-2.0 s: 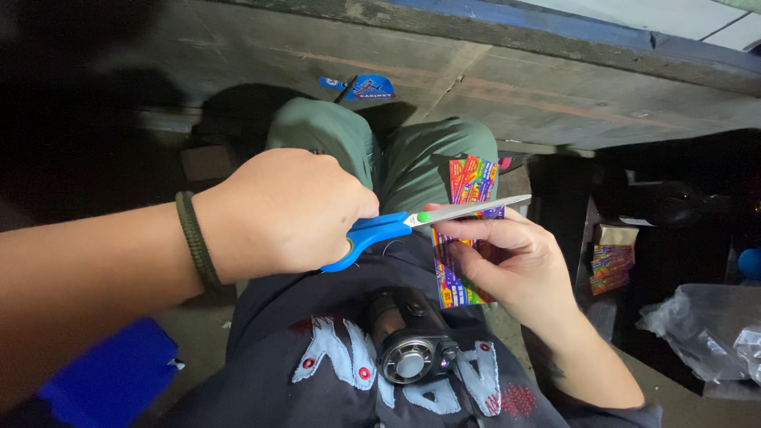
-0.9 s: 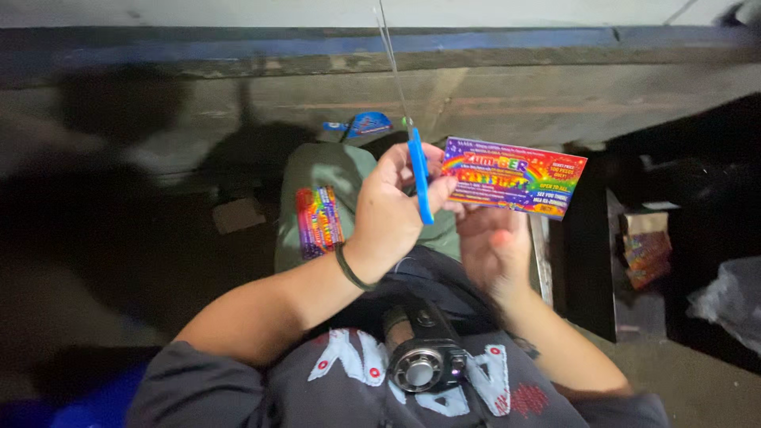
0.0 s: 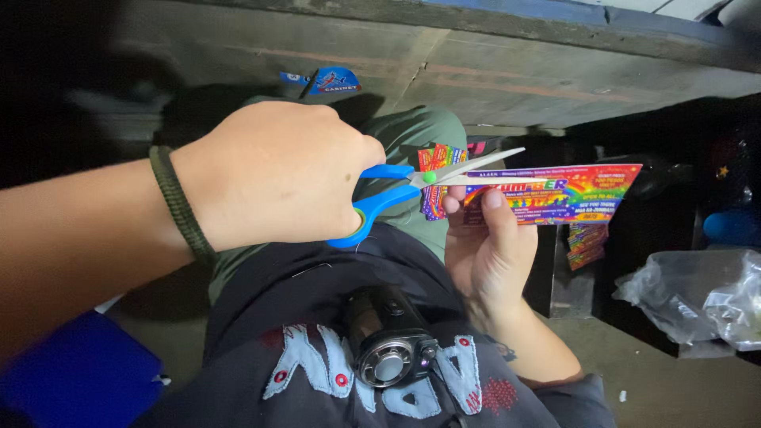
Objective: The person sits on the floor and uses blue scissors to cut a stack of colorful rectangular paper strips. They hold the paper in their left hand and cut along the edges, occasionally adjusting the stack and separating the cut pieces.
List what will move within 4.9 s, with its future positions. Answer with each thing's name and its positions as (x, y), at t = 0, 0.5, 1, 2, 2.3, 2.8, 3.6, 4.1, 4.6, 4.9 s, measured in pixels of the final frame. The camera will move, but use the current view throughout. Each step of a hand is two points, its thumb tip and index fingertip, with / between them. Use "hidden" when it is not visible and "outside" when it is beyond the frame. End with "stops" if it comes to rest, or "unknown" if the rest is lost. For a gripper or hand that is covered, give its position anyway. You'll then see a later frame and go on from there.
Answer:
blue-handled scissors: (416, 181) (417, 184) (417, 184) (418, 185) (424, 184) (425, 185) (430, 187) stops
left hand: (339, 214)/(344, 194) (339, 218)/(339, 198) (338, 219)/(336, 200) (334, 211)/(338, 201) (343, 211)/(347, 198) (348, 215)/(356, 195) (349, 214)/(361, 203) (351, 208)/(363, 198) (355, 207)/(364, 196) (349, 205)/(361, 198)
right hand: (497, 193)/(484, 179) (493, 199)/(487, 182) (490, 198)/(478, 184) (491, 199)/(485, 183) (494, 199)/(487, 183) (486, 204)/(476, 185) stops

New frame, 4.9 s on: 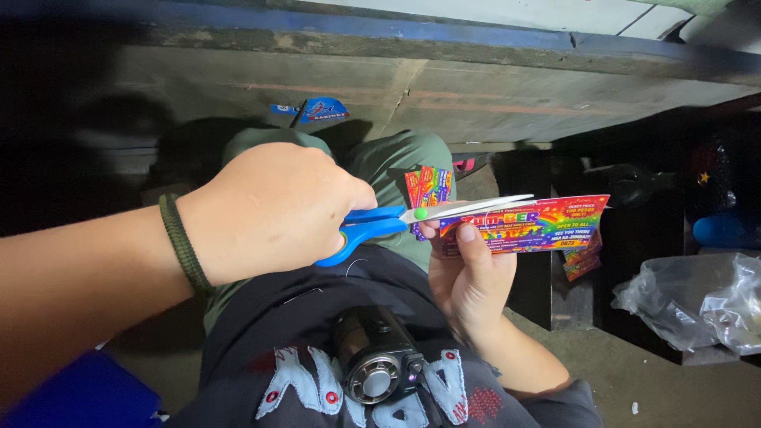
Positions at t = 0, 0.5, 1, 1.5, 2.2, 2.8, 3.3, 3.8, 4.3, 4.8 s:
blue-handled scissors: (409, 215) (420, 216) (419, 216) (426, 218) (427, 217) (431, 218) (433, 216) (376, 131) (363, 125) (334, 122)
colorful paper ticket: (520, 226) (503, 227) (498, 225) (480, 225) (480, 226) (469, 227) (468, 224) (479, 206) (445, 173) (363, 163)
stack of colorful paper tickets: (428, 190) (428, 190) (428, 190) (428, 190) (428, 190) (428, 190) (428, 190) (428, 190) (428, 190) (445, 192)
left hand: (332, 233)/(344, 226) (350, 241)/(359, 231) (347, 236)/(360, 230) (362, 242)/(378, 230) (365, 233)/(379, 227) (366, 239)/(386, 221) (366, 240)/(383, 226) (403, 204)/(399, 168) (389, 181)/(376, 154) (333, 161)/(321, 134)
right hand: (467, 227)/(456, 208) (446, 226)/(444, 204) (446, 227)/(443, 205) (426, 224)/(423, 201) (426, 224)/(423, 201) (414, 225)/(414, 204) (413, 226)/(411, 206) (438, 204)/(436, 188) (520, 194)/(510, 173) (442, 200)/(458, 187)

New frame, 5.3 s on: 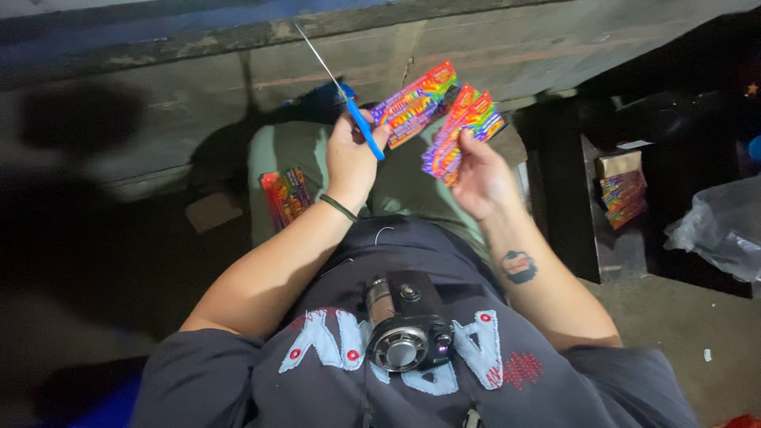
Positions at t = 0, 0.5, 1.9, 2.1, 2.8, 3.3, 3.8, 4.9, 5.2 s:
blue-handled scissors: (347, 102) (381, 128) (237, 199) (239, 200) (243, 198) (245, 197) (238, 195) (319, 149) (363, 131)
colorful paper ticket: (414, 105) (438, 119) hidden hidden hidden hidden hidden hidden hidden
stack of colorful paper tickets: (464, 133) (470, 133) (440, 177) (440, 177) (440, 177) (440, 177) (440, 177) (440, 177) (457, 179)
stack of colorful paper tickets: (287, 196) (287, 196) (234, 240) (243, 237) (262, 228) (275, 222) (283, 216) (287, 209) (287, 209)
few colorful paper tickets: hidden hidden hidden hidden (313, 197) (317, 195) (312, 190) (363, 167) (397, 157)
left hand: (386, 128)/(373, 120) (419, 156)/(407, 142) (270, 223)/(243, 218) (273, 224)/(246, 218) (277, 222)/(252, 215) (280, 221)/(253, 213) (270, 216)/(244, 210) (346, 180)/(331, 165) (383, 165)/(370, 152)
right hand: (467, 133)/(451, 126) (462, 139)/(463, 118) (305, 222)/(330, 198) (306, 219)/(322, 202) (315, 205)/(322, 199) (318, 206)/(322, 202) (313, 201)/(309, 191) (441, 166)/(464, 136) (461, 181)/(475, 161)

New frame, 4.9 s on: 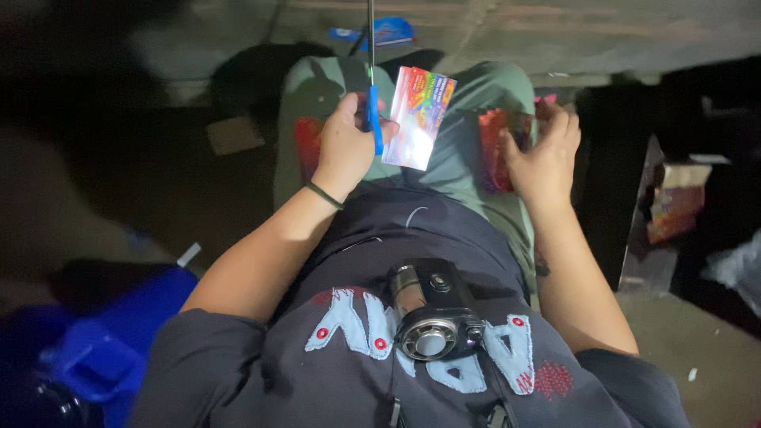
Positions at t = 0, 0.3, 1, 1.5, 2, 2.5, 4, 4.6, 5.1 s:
blue-handled scissors: (372, 86) (421, 75) (368, 125) (293, 125) (279, 119) (357, 94) (411, 156) stops
stack of colorful paper tickets: (502, 149) (512, 154) (501, 148) (509, 124) stops
stack of colorful paper tickets: (309, 145) (309, 145) (309, 145) (323, 158) (322, 101) stops
few colorful paper tickets: (416, 118) (450, 114) hidden hidden hidden hidden hidden hidden hidden
colorful paper ticket: hidden hidden hidden (339, 146) (371, 121) (424, 126) (498, 196) stops
left hand: (394, 128)/(381, 107) (434, 119)/(421, 102) (390, 152)/(371, 122) (321, 162)/(285, 141) (313, 153)/(275, 133) (387, 144)/(370, 108) (336, 205)/(342, 176) (333, 201)/(353, 177) (335, 190)/(352, 175)
right hand: (501, 135)/(539, 107) (515, 156)/(533, 138) (509, 155)/(558, 127) (345, 161)/(369, 148) (370, 132)/(375, 134) (469, 112)/(482, 92) (482, 203)/(479, 168) stops

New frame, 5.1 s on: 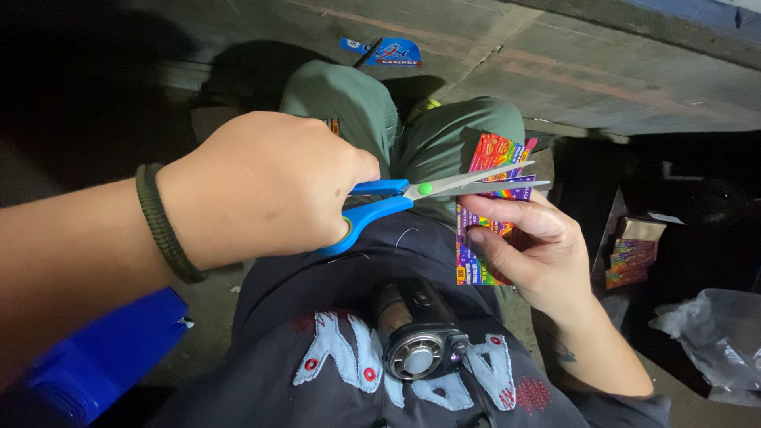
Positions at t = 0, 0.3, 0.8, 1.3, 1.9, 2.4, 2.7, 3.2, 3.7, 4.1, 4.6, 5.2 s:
blue-handled scissors: (414, 191) (416, 192) (416, 194) (454, 114) (473, 93) (485, 173) (485, 176) (481, 177) (483, 177) (484, 182) (502, 185) (491, 187)
colorful paper ticket: (490, 232) (491, 232) (492, 234) (464, 221) (582, 157) (618, 185) (610, 198) (605, 199) (601, 199) (605, 206) stops
left hand: (333, 214)/(351, 199) (339, 208)/(348, 202) (332, 206)/(346, 203) (429, 198)/(425, 156) (507, 156)/(495, 127) (428, 207)/(432, 180) (413, 210)/(418, 179) (405, 210)/(408, 189) (407, 209)/(408, 194) (406, 208)/(410, 186) (420, 209)/(434, 187) (410, 211)/(421, 192)
right hand: (473, 239)/(472, 203) (474, 240)/(473, 203) (475, 241)/(471, 204) (456, 233)/(451, 223) (548, 175)/(546, 137) (570, 174)/(559, 160) (553, 187)/(537, 167) (548, 189)/(534, 173) (548, 191)/(532, 173) (552, 197)/(547, 181) (557, 202)/(549, 190) (552, 203)/(543, 179)

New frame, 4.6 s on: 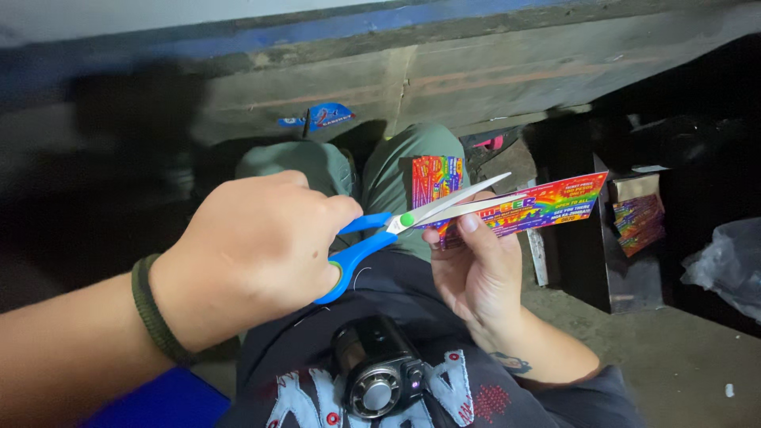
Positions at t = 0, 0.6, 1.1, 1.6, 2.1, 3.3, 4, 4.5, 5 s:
blue-handled scissors: (397, 224) (394, 226) (395, 227) (405, 223) (382, 198) (383, 225) (380, 234) stops
colorful paper ticket: (523, 210) (518, 211) (517, 212) (505, 218) (479, 194) (461, 227) (461, 236) stops
left hand: (332, 266)/(337, 244) (326, 269)/(333, 250) (330, 268)/(345, 244) (338, 264)/(355, 238) (329, 244)/(337, 222) (311, 256)/(316, 249) (304, 264)/(329, 255) stops
right hand: (470, 218)/(464, 207) (465, 220)/(456, 199) (461, 220)/(450, 202) (446, 225)/(434, 208) (550, 214)/(604, 166) (488, 232)/(485, 214) (492, 242)/(486, 221) stops

